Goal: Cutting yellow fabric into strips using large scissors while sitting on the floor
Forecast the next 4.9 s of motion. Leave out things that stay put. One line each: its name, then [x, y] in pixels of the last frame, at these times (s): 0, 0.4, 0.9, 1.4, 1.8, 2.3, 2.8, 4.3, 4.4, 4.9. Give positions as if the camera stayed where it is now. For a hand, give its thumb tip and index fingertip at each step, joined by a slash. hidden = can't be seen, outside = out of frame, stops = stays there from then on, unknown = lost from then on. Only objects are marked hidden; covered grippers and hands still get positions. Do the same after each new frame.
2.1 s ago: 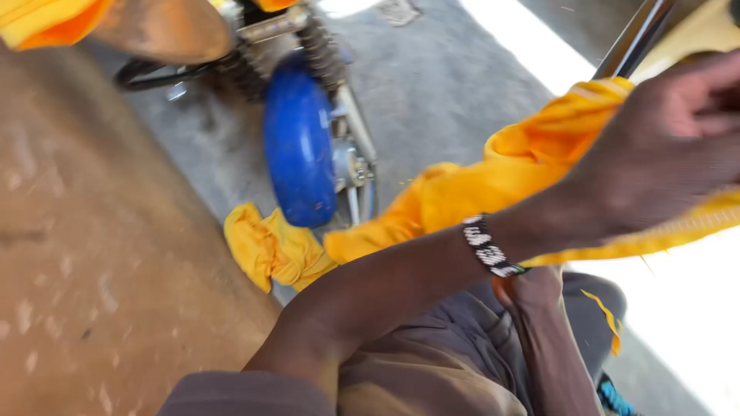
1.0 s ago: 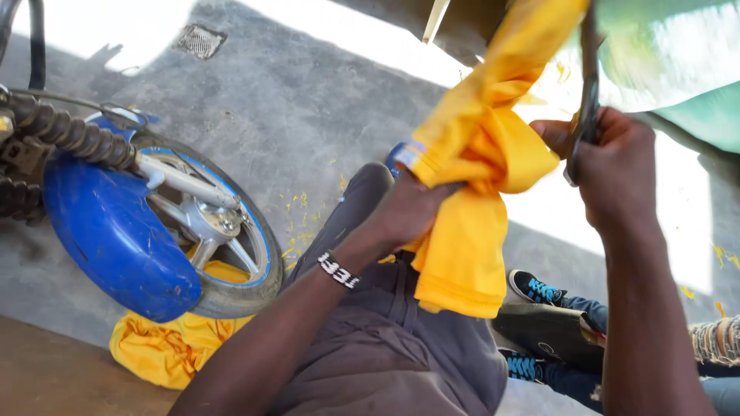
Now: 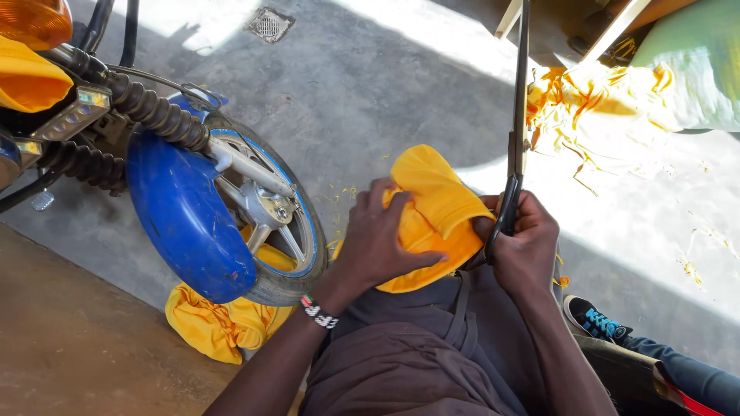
yellow fabric garment: [430, 220] [415, 211] [462, 207] [513, 253] [489, 259] [491, 255] [492, 255] [488, 253] stops
large black-handled scissors: [516, 150] [461, 150] [673, 150] [721, 263] [592, 244] [531, 280] [524, 278] [527, 276] [520, 273] [526, 240]
left hand: [445, 258]/[411, 198] [403, 177]/[404, 159] [340, 194]/[357, 185] [420, 236]/[435, 228] [424, 252]/[427, 239] [407, 238]/[417, 240] [412, 235]/[423, 237] [418, 233]/[418, 240] [415, 234]/[418, 240] [371, 208]/[363, 186]
right hand: [469, 220]/[490, 207] [441, 224]/[453, 204] [611, 210]/[617, 195] [663, 326]/[678, 326] [578, 301]/[610, 310] [546, 337]/[583, 332] [546, 332]/[587, 330] [552, 334]/[597, 329] [547, 331]/[592, 323] [541, 293]/[574, 288]

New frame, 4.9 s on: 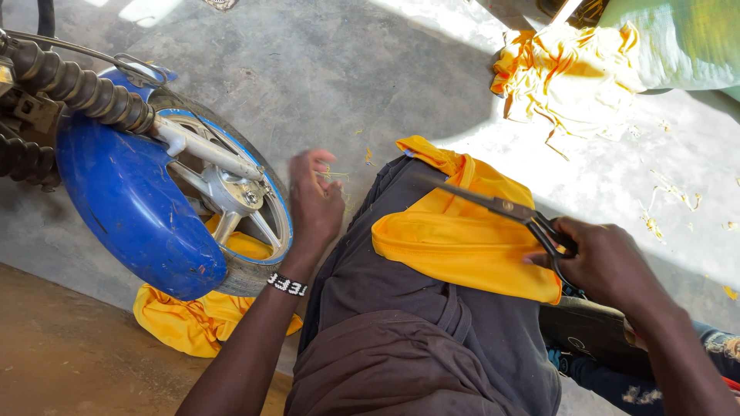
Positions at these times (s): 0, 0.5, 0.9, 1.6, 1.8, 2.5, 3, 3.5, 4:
large black-handled scissors: [509, 208] [528, 182] [521, 216] [505, 232] [505, 234] stops
left hand: [345, 185]/[335, 162] [393, 229]/[396, 221] [366, 220]/[378, 210] [413, 222]/[413, 217] [406, 207]/[410, 214] [405, 211]/[408, 214] [349, 184]/[349, 172] [398, 214]/[399, 203] [382, 214]/[395, 205]
right hand: [526, 261]/[558, 253] [532, 240]/[556, 238] [511, 277]/[528, 268] [514, 289]/[539, 276] [519, 290]/[545, 281] [543, 293]/[566, 274] [529, 297]/[565, 281] [542, 295]/[556, 276] [528, 295]/[557, 280]

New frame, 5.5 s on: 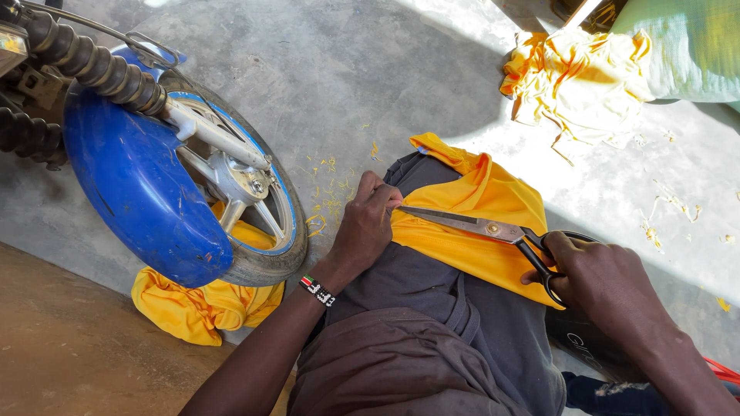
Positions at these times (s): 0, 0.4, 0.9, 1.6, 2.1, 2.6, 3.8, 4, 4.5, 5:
yellow fabric garment: [480, 217] [469, 219] [498, 222] [593, 223] [513, 213] [477, 227] [491, 227] [492, 228] [497, 230] [500, 229]
large black-handled scissors: [495, 230] [498, 194] [532, 153] [738, 243] [687, 235] [549, 262] [566, 323] [555, 310] [547, 303] [546, 304]
left hand: [383, 201]/[398, 201] [371, 188]/[353, 173] [426, 204]/[437, 184] [588, 135]/[582, 125] [386, 146]/[393, 143] [475, 257]/[473, 250] [504, 275]/[493, 247] [502, 278]/[490, 252] [500, 277]/[488, 263] [506, 280]/[489, 259]
right hand: [557, 281]/[560, 263] [503, 248]/[535, 244] [554, 215]/[561, 202] [687, 299]/[708, 319] [639, 298]/[654, 308] [531, 312]/[547, 319] [559, 388]/[591, 386] [545, 379]/[596, 378] [534, 378]/[588, 364] [530, 372]/[593, 371]

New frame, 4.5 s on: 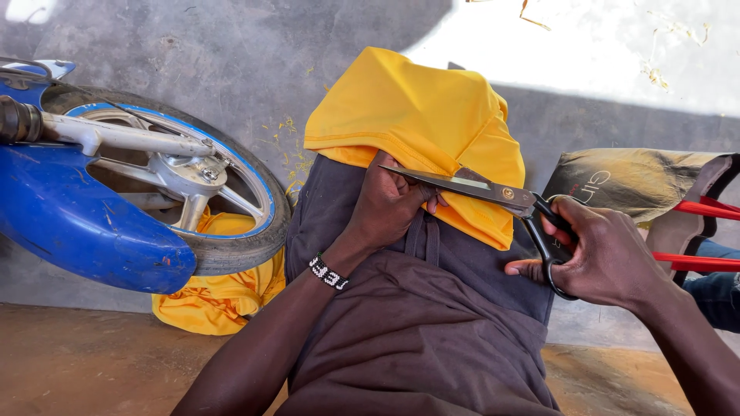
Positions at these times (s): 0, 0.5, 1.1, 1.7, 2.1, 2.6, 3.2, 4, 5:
large black-handled scissors: [508, 194] [504, 195] [491, 194] [473, 185] [476, 185] [468, 190] [463, 181] [452, 178] [457, 185]
left hand: [441, 184]/[424, 173] [446, 185]/[426, 168] [421, 182]/[402, 153] [421, 188]/[402, 148] [419, 180]/[402, 141] [409, 180]/[380, 150] [390, 164]/[378, 135] [395, 170]/[373, 125] [367, 155]/[358, 130]
right hand: [509, 276]/[564, 243] [501, 272]/[567, 250] [490, 274]/[544, 241] [475, 273]/[528, 234] [480, 259]/[539, 237] [468, 276]/[522, 237] [467, 256]/[517, 238] [462, 253]/[497, 233] [459, 260]/[511, 241]

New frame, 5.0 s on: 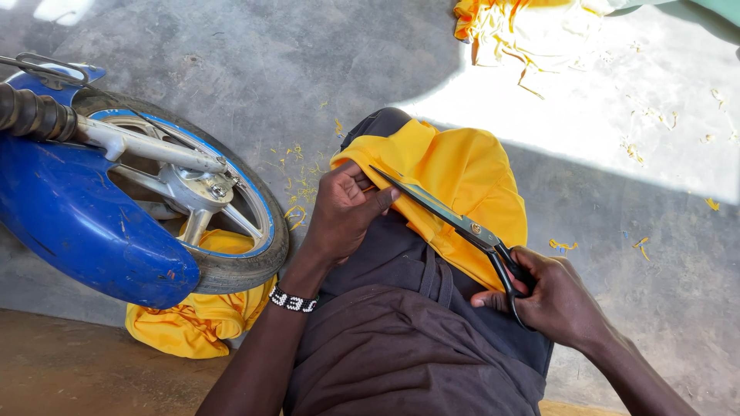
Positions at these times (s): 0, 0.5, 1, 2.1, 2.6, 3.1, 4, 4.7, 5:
yellow fabric garment: [449, 187] [450, 188] [459, 187] [485, 186] [482, 187] [484, 185] [494, 189] [497, 169] [501, 169]
large black-handled scissors: [474, 230] [471, 224] [481, 223] [515, 238] [508, 230] [512, 230] [533, 233] [522, 222] [522, 227]
left hand: [402, 194]/[394, 170] [423, 205]/[404, 161] [432, 197]/[417, 163] [460, 206]/[448, 162] [468, 209]/[462, 182] [468, 203]/[461, 167] [492, 187]/[490, 164] [502, 190]/[494, 157] [504, 192]/[497, 154]
right hand: [471, 302]/[521, 288] [470, 302]/[512, 281] [479, 303]/[515, 275] [506, 313]/[561, 295] [497, 309]/[550, 286] [502, 299]/[559, 291] [517, 302]/[578, 295] [506, 293]/[560, 278] [509, 290]/[556, 284]

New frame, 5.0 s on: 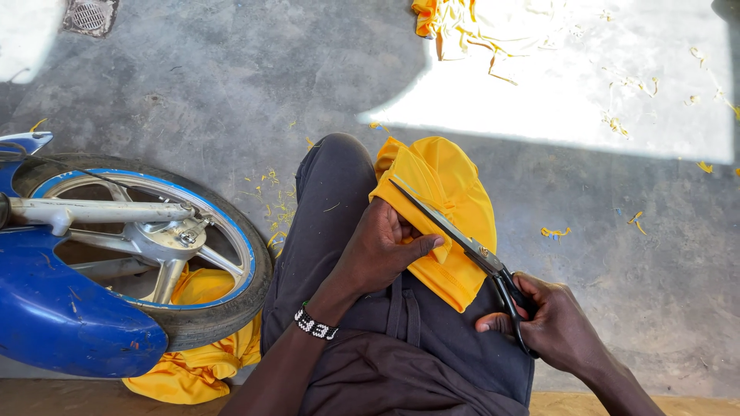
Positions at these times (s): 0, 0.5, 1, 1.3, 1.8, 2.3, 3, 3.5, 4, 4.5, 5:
large black-handled scissors: [482, 255] [491, 259] [492, 262] [495, 265] [490, 265] [492, 265] [489, 262] [480, 250] [478, 248] [479, 246] [525, 124]
left hand: [444, 238]/[436, 194] [427, 221]/[423, 193] [432, 236]/[415, 187] [430, 236]/[415, 189] [429, 237]/[414, 190] [424, 233]/[410, 188] [427, 236]/[414, 192] [430, 240]/[417, 194] [439, 245]/[433, 208] [440, 247]/[422, 241] [440, 232]/[431, 202]
right hand: [476, 325]/[522, 314] [482, 332]/[536, 320] [484, 336]/[536, 320] [488, 340]/[539, 323] [483, 338]/[534, 321] [481, 337]/[534, 322] [484, 336]/[534, 321] [473, 329]/[528, 305] [473, 325]/[528, 306] [482, 308]/[536, 303] [481, 212]/[503, 207]

